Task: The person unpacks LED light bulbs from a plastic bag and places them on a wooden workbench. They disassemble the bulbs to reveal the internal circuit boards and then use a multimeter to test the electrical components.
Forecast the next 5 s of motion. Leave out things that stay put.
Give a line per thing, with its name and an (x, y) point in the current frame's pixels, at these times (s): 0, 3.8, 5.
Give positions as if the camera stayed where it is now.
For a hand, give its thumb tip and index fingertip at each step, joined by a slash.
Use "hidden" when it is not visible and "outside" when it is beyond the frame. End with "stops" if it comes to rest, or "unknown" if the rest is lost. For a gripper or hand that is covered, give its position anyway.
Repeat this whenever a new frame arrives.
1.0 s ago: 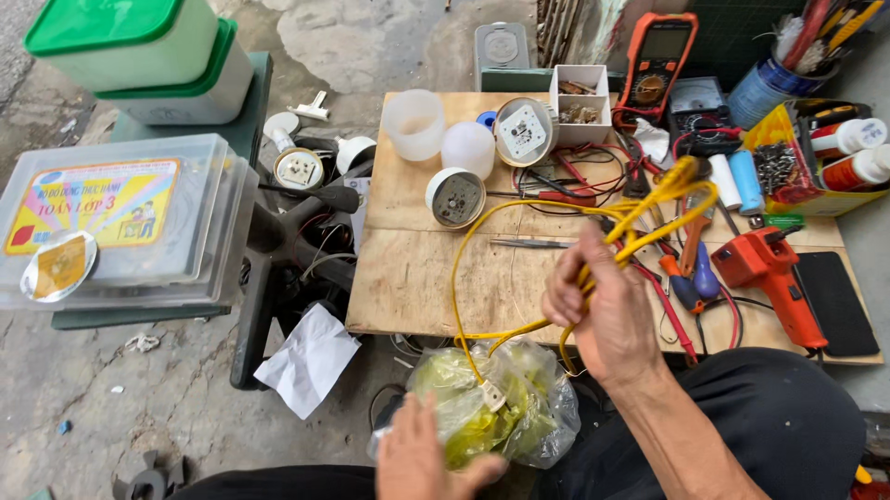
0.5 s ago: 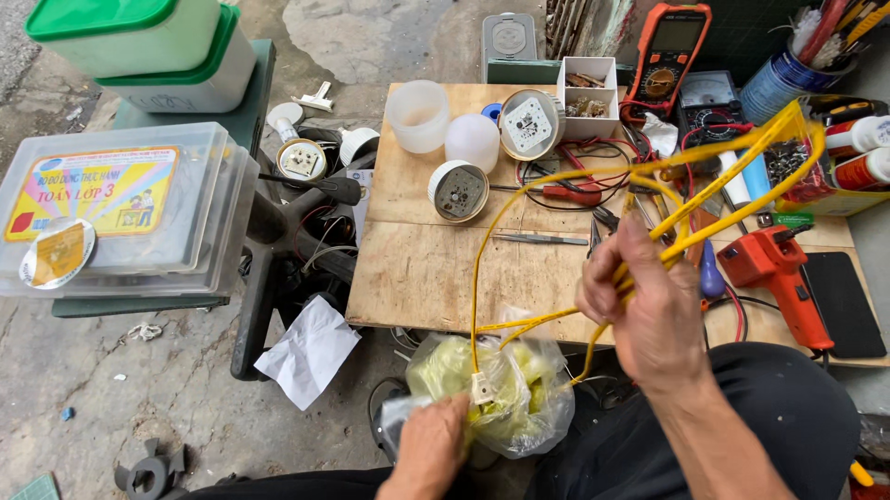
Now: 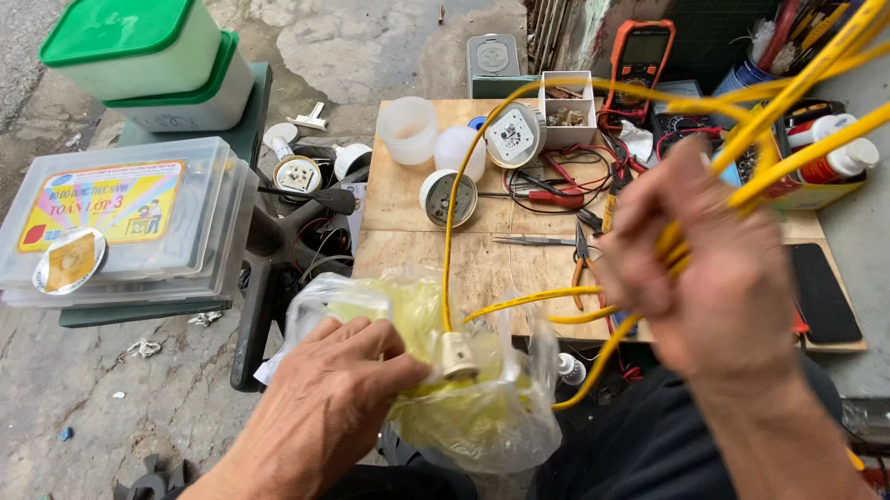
yellow power cord with white plug: (674, 236) (654, 350) hidden
clear and yellow plastic bag of bulbs: (438, 368) (433, 372) (328, 388)
left hand: (404, 387)/(432, 385) (397, 360)/(425, 366) (230, 377)/(249, 371)

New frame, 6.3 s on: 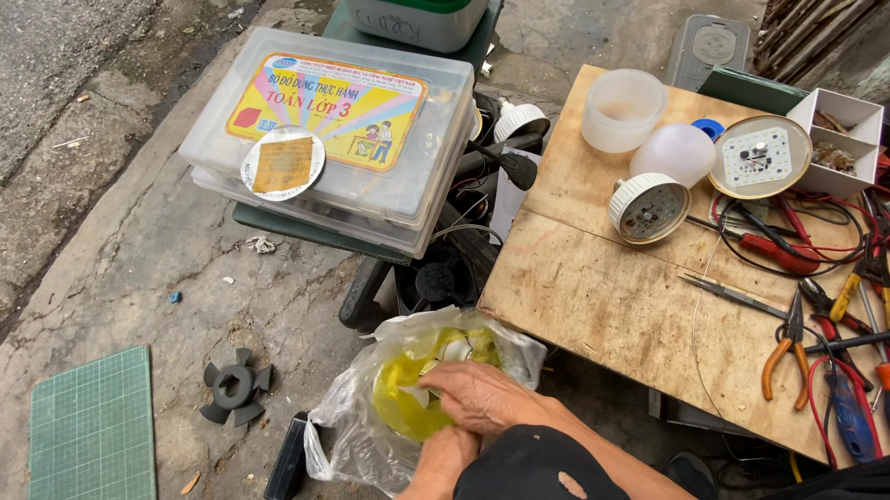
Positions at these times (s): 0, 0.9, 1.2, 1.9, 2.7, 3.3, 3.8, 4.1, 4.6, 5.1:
clear and yellow plastic bag of bulbs: (417, 393) (436, 395) (438, 393) (444, 399) stops
white LED bulb body with exposed square board and no screw cap: hidden hidden hidden hidden (484, 345) (475, 359) (482, 360) (490, 360) (480, 362) (482, 365)
left hand: (488, 444)/(478, 452) (439, 432)/(410, 353) (432, 414)/(411, 331) (468, 393)/(452, 370) (472, 347)/(471, 357) (453, 372)/(457, 368) (455, 371)/(462, 366) (461, 369)/(468, 365) stops
right hand: (453, 398)/(425, 396) (490, 389)/(478, 323) (493, 387)/(501, 371) (517, 369)/(503, 349) (696, 395)/(669, 349) (709, 403)/(682, 355) (683, 403)/(662, 356) (676, 407)/(658, 362) stops

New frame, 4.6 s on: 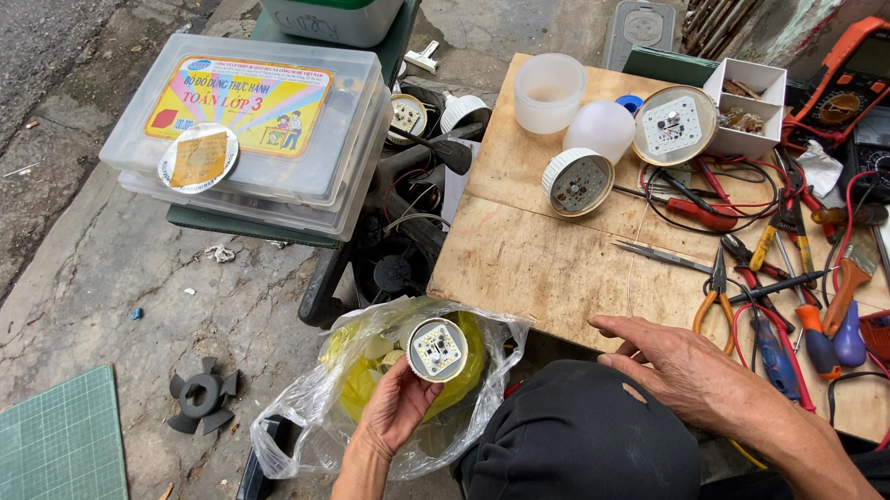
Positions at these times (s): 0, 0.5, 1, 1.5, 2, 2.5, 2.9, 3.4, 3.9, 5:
white LED bulb body with exposed square board and no screw cap: (437, 350) (438, 352) (479, 339) (611, 268) (757, 186) (671, 264) (671, 258) (669, 258) (666, 259) (664, 267)
left hand: (415, 360)/(424, 353) (418, 359)/(429, 355) (461, 341)/(481, 330) (590, 256)/(606, 255) (723, 166)/(707, 160) (645, 256)/(645, 256) (691, 297)/(630, 228) (687, 306)/(646, 237) (675, 305)/(650, 247) (692, 308)/(629, 253)
right hand: (607, 371)/(591, 332) (606, 372)/(592, 334) (592, 356)/(585, 298) (603, 332)/(656, 214) (791, 259)/(858, 110) (886, 245)/(871, 195) (694, 252)/(658, 228) (687, 293)/(649, 223) (687, 300)/(656, 223) (677, 300)/(650, 235)

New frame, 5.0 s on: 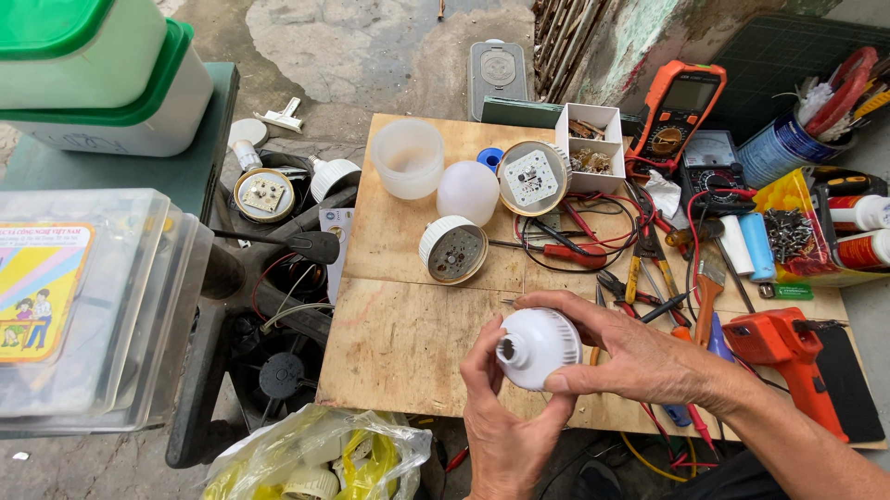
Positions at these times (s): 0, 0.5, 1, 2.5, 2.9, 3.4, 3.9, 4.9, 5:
white LED bulb body with exposed square board and no screw cap: (537, 349) (531, 350) (536, 351) (533, 349) (532, 349) (538, 349) (538, 350) (500, 365) (492, 360)
left hand: (570, 389)/(502, 340) (485, 357)/(529, 333) (486, 359)/(532, 334) (484, 358)/(530, 341) (485, 357)/(528, 339) (491, 357)/(535, 338) (496, 358)/(537, 340) (464, 354)/(492, 347) (459, 351)/(483, 343)
right hand: (552, 390)/(521, 310) (546, 419)/(542, 318) (547, 412)/(561, 335) (545, 406)/(559, 363) (547, 408)/(559, 363) (546, 413)/(559, 352) (546, 411)/(557, 348) (593, 419)/(589, 383) (730, 403)/(702, 375)

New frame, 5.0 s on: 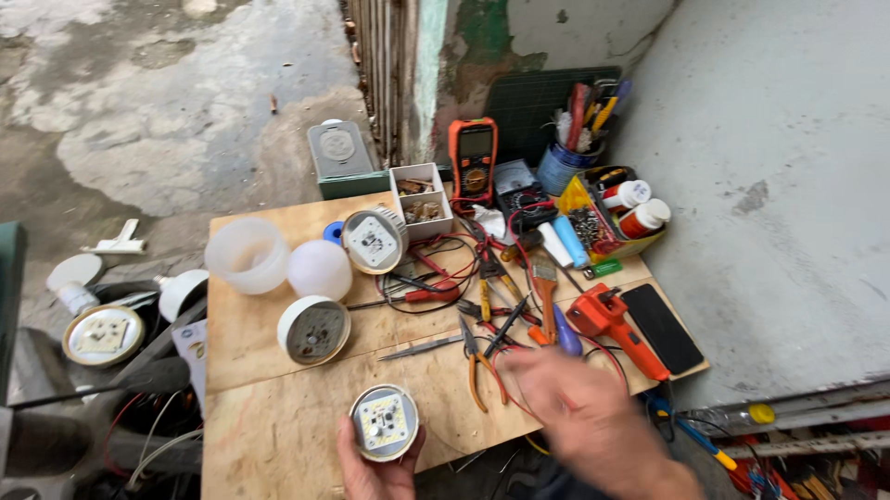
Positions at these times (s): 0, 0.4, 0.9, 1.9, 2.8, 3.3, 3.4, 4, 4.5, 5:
white LED bulb body with exposed square board and no screw cap: (384, 422) (383, 428) (381, 427) (391, 426) (414, 419) (376, 439) (375, 442) (379, 442) (364, 436) (373, 439)
white LED bulb body with dark round board: (314, 331) (314, 331) (314, 331) (314, 331) (314, 331) (301, 332) (301, 334) (269, 331) stops
orange soldering gun: (609, 321) (603, 318) (588, 308) (592, 306) (592, 306) (592, 306) (592, 306) (592, 306) (592, 306) (582, 306)
black smartphone: (662, 329) (662, 329) (662, 329) (651, 313) stops
left hand: (346, 427)/(373, 409) (361, 423)/(379, 412) (378, 426)/(383, 418) (389, 420)/(392, 420) (409, 418)/(404, 413) (366, 438)/(364, 430) (365, 439)/(362, 434) (368, 440)/(365, 438) (352, 435)/(351, 438) (362, 433)/(355, 438)
right hand: (528, 392)/(510, 375) (607, 357)/(621, 334) (592, 338)/(596, 344) (634, 323)/(666, 295) (511, 271)/(497, 243) (290, 382)/(279, 307) (290, 381)/(279, 312) (264, 372)/(241, 303) (474, 278)/(469, 291) (594, 344)/(603, 318)

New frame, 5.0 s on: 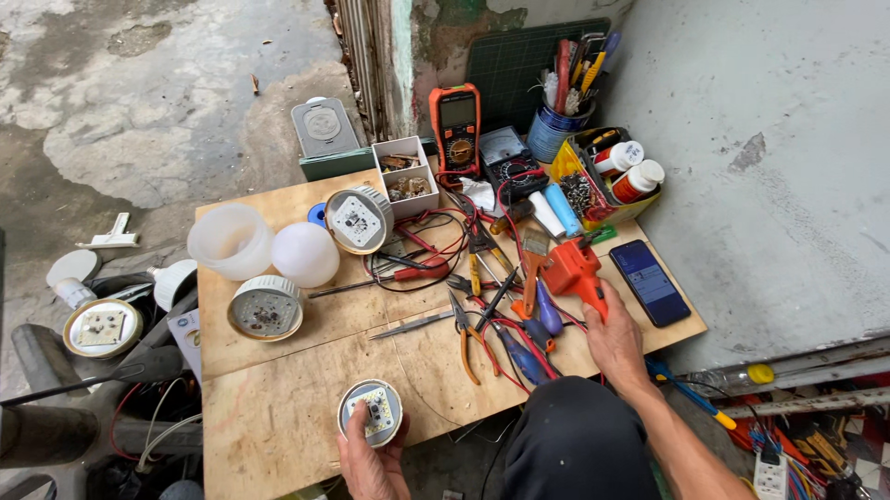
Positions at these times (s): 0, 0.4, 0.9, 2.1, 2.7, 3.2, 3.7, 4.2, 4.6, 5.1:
white LED bulb body with exposed square board and no screw cap: (371, 414) (374, 408) (388, 409) (399, 379) (388, 396) (362, 375) (357, 370) (340, 380) (274, 337) (267, 340)
left hand: (359, 409)/(354, 414) (365, 404)/(358, 408) (382, 408)/(374, 403) (388, 388)/(395, 371) (362, 418)/(378, 390) (342, 397)/(354, 352) (347, 400)/(350, 340) (342, 401)/(334, 361) (275, 366)/(274, 332) (269, 368)/(266, 328)
right hand: (590, 312)/(600, 285) (587, 300)/(601, 276) (588, 294)/(605, 270) (400, 372)/(375, 328) (408, 366)/(381, 360) (387, 372)/(369, 342) (383, 368)/(370, 337) (362, 402)/(353, 352) (596, 266)/(581, 271) outside/(476, 492)

